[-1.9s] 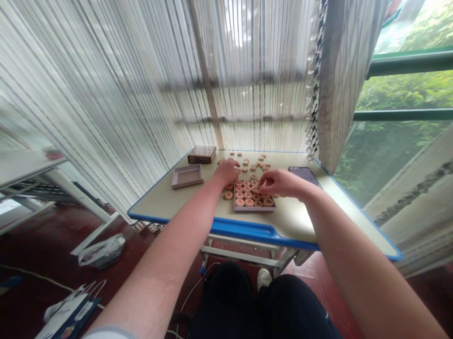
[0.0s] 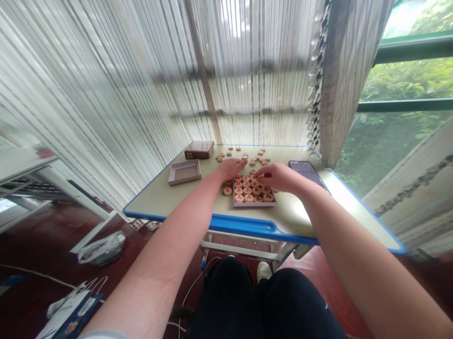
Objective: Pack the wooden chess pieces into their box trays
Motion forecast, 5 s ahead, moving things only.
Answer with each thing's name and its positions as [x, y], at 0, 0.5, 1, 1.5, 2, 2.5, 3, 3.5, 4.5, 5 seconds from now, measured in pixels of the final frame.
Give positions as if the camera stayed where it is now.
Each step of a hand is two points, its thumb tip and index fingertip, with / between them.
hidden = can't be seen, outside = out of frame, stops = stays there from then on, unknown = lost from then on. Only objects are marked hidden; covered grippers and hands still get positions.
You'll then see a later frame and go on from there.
round wooden chess piece: hidden hidden hidden [245, 168] [245, 168] [251, 166] [255, 167] [257, 165] [268, 193] [261, 198]
left hand: [247, 161]/[243, 170] [235, 166]/[236, 166] [239, 164]/[241, 163] [251, 165]/[246, 171] [245, 171]/[247, 167] [251, 167]/[252, 156] [253, 168]/[254, 155] [245, 159]/[244, 152] [239, 160]/[241, 156] [235, 158]/[237, 158]
right hand: [260, 179]/[255, 178] [267, 173]/[263, 172] [266, 172]/[263, 171] [266, 171]/[264, 171] [266, 172]/[264, 172] [262, 170]/[258, 165] [258, 170]/[254, 164] [258, 167]/[260, 163] [267, 199]/[269, 195] [259, 203]/[264, 200]

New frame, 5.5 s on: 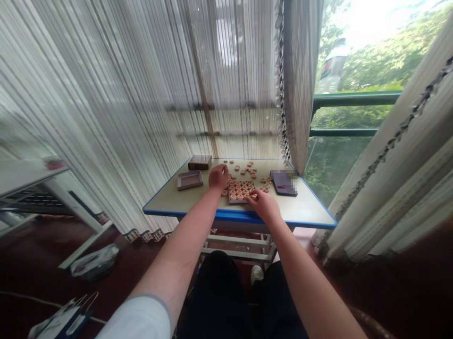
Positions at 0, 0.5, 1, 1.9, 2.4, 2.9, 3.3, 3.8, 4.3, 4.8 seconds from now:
printed chess box lid: [200, 159] [200, 159] [200, 159] [200, 159] [199, 160] [202, 157] [219, 159] [244, 176] [245, 186] [243, 189]
left hand: [226, 167]/[228, 168] [226, 169]/[227, 167] [226, 169]/[227, 167] [209, 154]/[211, 155] [186, 162]/[186, 164] [192, 158]/[191, 160] [207, 157]/[205, 159] [235, 184]/[232, 177] [239, 192]/[236, 183] [233, 186]/[232, 189]
right hand: [247, 196]/[250, 196] [246, 197]/[250, 197] [247, 197]/[250, 198] [243, 186]/[243, 190] [204, 159]/[204, 158] [205, 159]/[207, 158] [223, 163]/[228, 158] [257, 182]/[258, 176] [259, 190]/[256, 188] [257, 192]/[254, 190]

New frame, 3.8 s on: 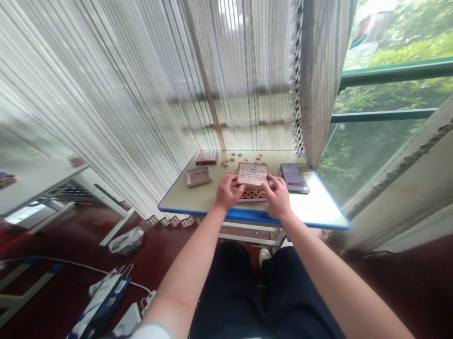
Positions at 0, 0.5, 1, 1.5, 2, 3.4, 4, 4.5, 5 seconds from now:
printed chess box lid: [252, 174] [253, 185] [251, 188] [251, 191] [251, 190] [252, 191] [251, 193] [252, 193] [257, 181]
left hand: [242, 185]/[239, 177] [247, 193]/[243, 184] [240, 187]/[240, 189] [242, 189]/[241, 188] [241, 191]/[242, 191] [240, 189]/[240, 183] [241, 191]/[237, 187] [245, 192]/[241, 188] [252, 178]/[250, 175]
right hand: [265, 183]/[267, 175] [267, 190]/[264, 187] [265, 192]/[262, 188] [264, 193]/[261, 189] [264, 195]/[261, 192] [264, 196]/[263, 194] [265, 197]/[263, 194] [265, 197]/[263, 194] [273, 193]/[272, 187]

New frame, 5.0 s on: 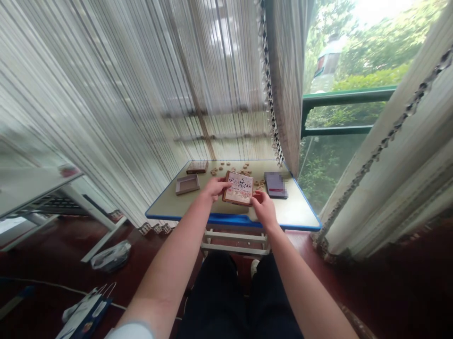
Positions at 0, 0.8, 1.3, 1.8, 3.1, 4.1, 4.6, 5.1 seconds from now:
printed chess box lid: [239, 187] [260, 154] [267, 158] hidden [266, 163] stops
left hand: [234, 185]/[232, 182] [254, 157]/[253, 155] [263, 159]/[263, 158] unknown
right hand: [253, 198]/[253, 193] [275, 158]/[272, 160] [286, 158]/[282, 166] [277, 162]/[275, 169] [241, 193]/[246, 183] [233, 184]/[244, 175] [241, 176]/[252, 171] [239, 172]/[255, 170]

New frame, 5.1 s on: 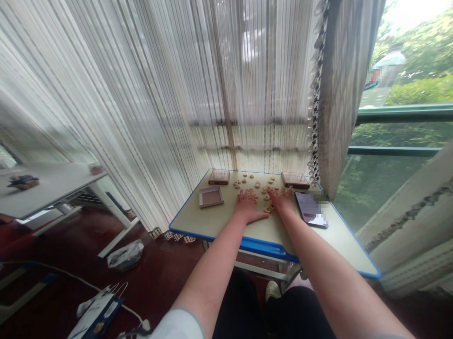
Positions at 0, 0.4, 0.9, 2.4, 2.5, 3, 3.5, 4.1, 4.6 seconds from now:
empty pale box tray: [211, 197] [211, 197] [211, 197] [233, 210] [241, 214] [262, 228] stops
left hand: [267, 214]/[255, 194] [266, 208]/[252, 193] [256, 203]/[253, 193] [221, 211]/[220, 201] [231, 212]/[229, 201] [248, 205]/[246, 202] [258, 196]/[256, 193] [251, 193]/[255, 193] [244, 188]/[250, 187]
right hand: [268, 189]/[284, 187] [272, 189]/[278, 190] [270, 208]/[270, 200] [240, 215]/[244, 207] [251, 220]/[254, 212] [279, 213]/[277, 209] [272, 191]/[268, 188] stops

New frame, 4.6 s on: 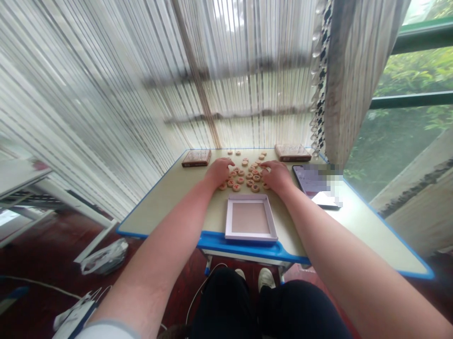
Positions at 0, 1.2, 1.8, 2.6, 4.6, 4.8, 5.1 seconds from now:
left hand: [226, 168]/[234, 167] [218, 171]/[223, 168] [217, 169]/[223, 163] [229, 164]/[225, 161] unknown
right hand: [264, 171]/[260, 166] [252, 171]/[253, 167] [261, 172]/[260, 169] [268, 170]/[260, 164] [259, 161]/[264, 158] [255, 164]/[259, 162] [256, 164]/[256, 168]

